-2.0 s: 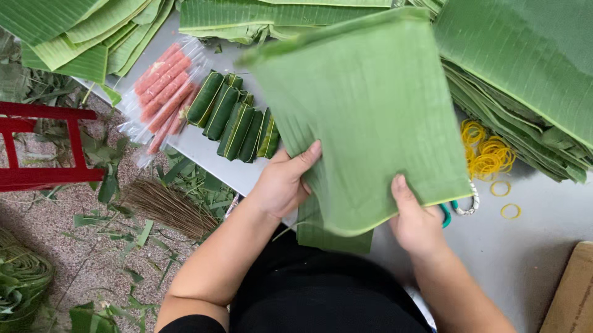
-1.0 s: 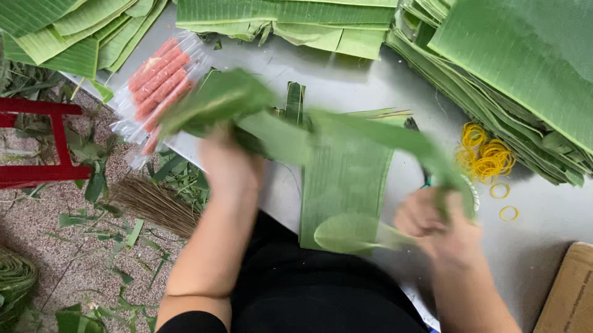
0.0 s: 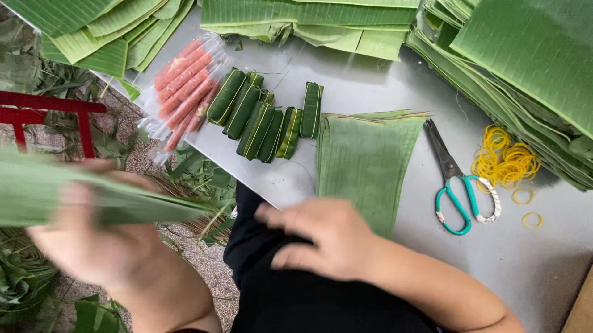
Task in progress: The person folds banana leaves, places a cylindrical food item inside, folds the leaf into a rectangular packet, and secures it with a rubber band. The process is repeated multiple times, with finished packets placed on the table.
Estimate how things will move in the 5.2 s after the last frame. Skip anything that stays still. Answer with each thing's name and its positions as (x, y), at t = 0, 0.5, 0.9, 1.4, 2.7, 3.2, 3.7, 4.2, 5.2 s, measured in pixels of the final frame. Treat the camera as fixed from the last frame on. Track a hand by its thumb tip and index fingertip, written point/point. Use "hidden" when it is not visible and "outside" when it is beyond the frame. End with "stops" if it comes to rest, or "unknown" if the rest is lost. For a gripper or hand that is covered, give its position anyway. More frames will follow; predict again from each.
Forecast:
banana leaf wrapper: (79, 194) (342, 231) (354, 237) (372, 176) (365, 188) (366, 180) (366, 170) (359, 204) (365, 199)
pink plastic-wrapped meat roll: hidden hidden hidden (195, 110) (367, 205) hidden hidden hidden hidden
left hand: (112, 181)/(90, 151) (321, 182)/(352, 186) (362, 240)/(361, 232) (201, 107)/(197, 92) (351, 210)/(343, 206) (359, 205)/(364, 192) (360, 203)/(363, 189) (351, 257)/(355, 234) (360, 217)/(364, 198)
right hand: (282, 271)/(269, 221) (350, 263)/(334, 227) (359, 220)/(380, 215) (373, 215)/(363, 197) (383, 212)/(390, 210) (373, 209)/(375, 195) (378, 196)/(375, 183) (372, 243)/(367, 211) (372, 217)/(373, 196)

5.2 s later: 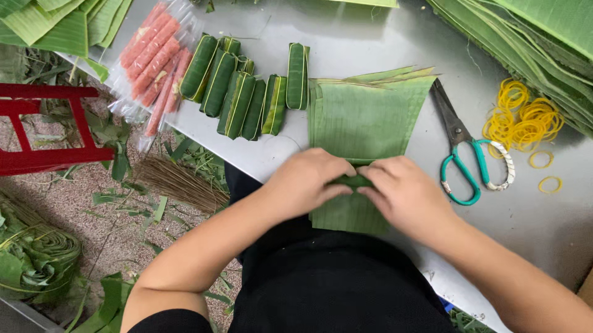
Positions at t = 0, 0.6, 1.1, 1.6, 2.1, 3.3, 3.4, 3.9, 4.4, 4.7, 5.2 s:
banana leaf wrapper: (354, 176) (353, 146) (350, 135) (333, 176) (356, 188) (365, 202) (363, 203) (371, 213) (366, 197) (371, 204) (343, 183)
yellow rubber band: (550, 185) (550, 185) (550, 185) (550, 185) (550, 185) (550, 185) (550, 185) (550, 185) (553, 183) (469, 174) (349, 184)
left hand: (349, 195)/(352, 175) (342, 164)/(340, 141) (349, 151)/(346, 121) (348, 182)/(343, 159) (344, 234)/(347, 146) (351, 240)/(356, 159) (349, 240)/(363, 165) (357, 250)/(370, 169) (364, 238)/(362, 151) (361, 249)/(373, 161) (339, 226)/(332, 142)
right hand: (363, 195)/(364, 172) (359, 160)/(362, 138) (368, 150)/(368, 117) (352, 203)/(355, 162) (362, 217)/(358, 171) (385, 172)/(370, 165) (383, 173)/(363, 173) (382, 177)/(369, 174) (561, 181)/(572, 184) (484, 178)/(490, 178) (381, 200)/(367, 205)

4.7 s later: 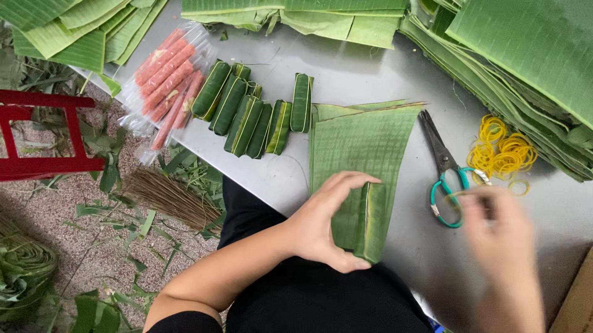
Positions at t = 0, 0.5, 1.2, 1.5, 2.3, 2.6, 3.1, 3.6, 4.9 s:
banana leaf wrapper: (371, 222) (343, 201) (324, 184) (343, 198) (274, 161) (262, 138) hidden hidden hidden
bunch of green leaf packets: (243, 111) (243, 111) (243, 111) (243, 111) (243, 111) (237, 107) (260, 118) (302, 131) (278, 236)
yellow rubber band: (454, 198) (352, 204) (342, 190) (368, 213) (263, 164) hidden hidden hidden hidden
left hand: (361, 265)/(372, 183) (337, 242)/(335, 163) (347, 215)/(299, 152) (358, 238)/(325, 164) (271, 199)/(275, 130) (256, 174)/(264, 116) (266, 111)/(230, 81) (311, 192)/(273, 103) (302, 255)/(247, 205)
right hand: (466, 202)/(471, 201) (379, 219)/(365, 224) (420, 198)/(383, 187) (366, 221)/(347, 191) (322, 134)/(323, 123) (299, 99)/(312, 63) (264, 136)/(309, 88) (306, 202)/(353, 88) (301, 244)/(266, 175)

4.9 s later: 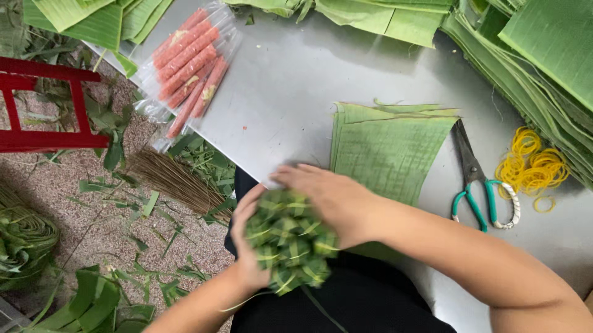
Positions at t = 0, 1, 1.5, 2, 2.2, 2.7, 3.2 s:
bunch of green leaf packets: (289, 239) (267, 216) (266, 218) (257, 230) (260, 196) (259, 206) (243, 216)
yellow rubber band: hidden (564, 168) (567, 152) (428, 173) (374, 182) (243, 202) (282, 236)
left hand: (311, 256)/(257, 203) (291, 234)/(233, 200) (293, 234)/(235, 197) (289, 234)/(237, 183) (280, 226)/(239, 180) (294, 227)/(236, 189) (286, 240)/(227, 199)
right hand: (311, 245)/(277, 171) (556, 169)/(557, 167) (551, 156)/(555, 154) (225, 198)/(221, 187) (236, 236)/(234, 219) (281, 203)/(279, 198) (291, 208)/(268, 191)

